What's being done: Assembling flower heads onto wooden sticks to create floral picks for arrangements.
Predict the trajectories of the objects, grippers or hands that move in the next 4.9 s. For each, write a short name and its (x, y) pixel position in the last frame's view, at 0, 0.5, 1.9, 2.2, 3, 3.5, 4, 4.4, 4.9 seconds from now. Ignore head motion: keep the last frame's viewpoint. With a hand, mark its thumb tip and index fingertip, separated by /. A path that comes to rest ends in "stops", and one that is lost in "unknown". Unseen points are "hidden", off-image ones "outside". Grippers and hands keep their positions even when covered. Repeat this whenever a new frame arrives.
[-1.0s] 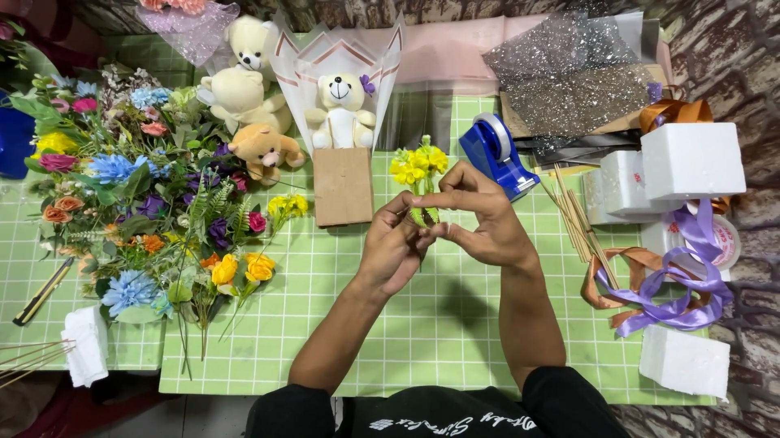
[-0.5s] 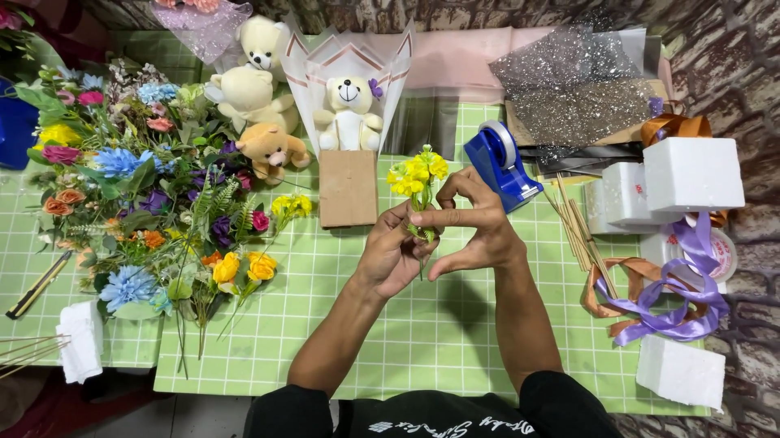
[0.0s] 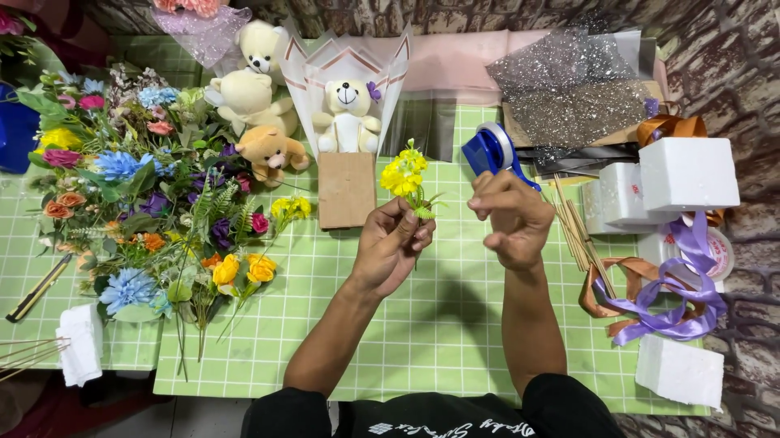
yellow two-bloom flower sprig: (407, 185) (415, 188) (445, 203) (449, 193) (447, 195) (430, 187) (408, 176) (399, 187) (353, 188)
left hand: (414, 212)/(412, 221) (425, 209)/(424, 218) (433, 221)/(429, 224) (435, 218)/(429, 220) (437, 215)/(444, 221) (428, 219)/(435, 216) (420, 207)/(426, 204) (408, 206)/(407, 198) (365, 219)/(369, 219)
right hand: (489, 250)/(471, 206) (457, 216)/(455, 209) (437, 236)/(445, 223) (440, 238)/(451, 211) (439, 206)/(444, 216) (437, 259)/(431, 212) (477, 202)/(473, 200) (407, 226)/(403, 216) (365, 241)/(362, 239)

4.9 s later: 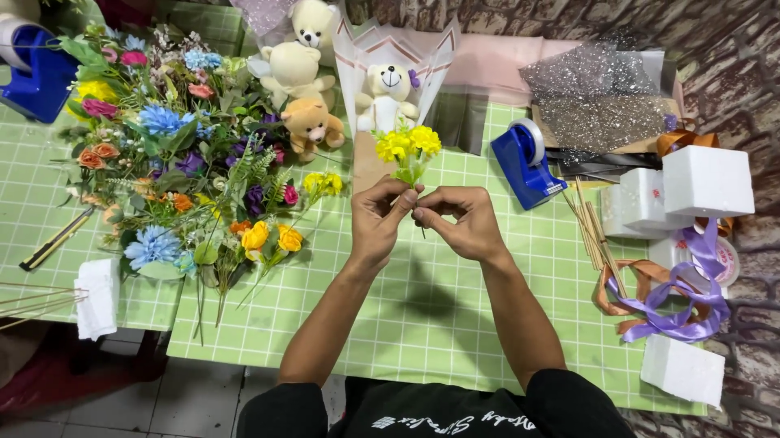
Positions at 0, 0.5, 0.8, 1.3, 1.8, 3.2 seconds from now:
yellow two-bloom flower sprig: (408, 158) (416, 156) (419, 151) (410, 144) (386, 113) (413, 133)
left hand: (416, 189)/(419, 190) (420, 187)/(422, 191) (427, 181)/(427, 184) (419, 168)/(415, 173) (401, 143)/(404, 148) (429, 159)/(427, 171)
right hand: (413, 211)/(411, 209) (414, 207)/(413, 207) (422, 197)/(417, 200) (416, 208)/(415, 214) (427, 204)/(420, 206) (428, 200)/(426, 197)

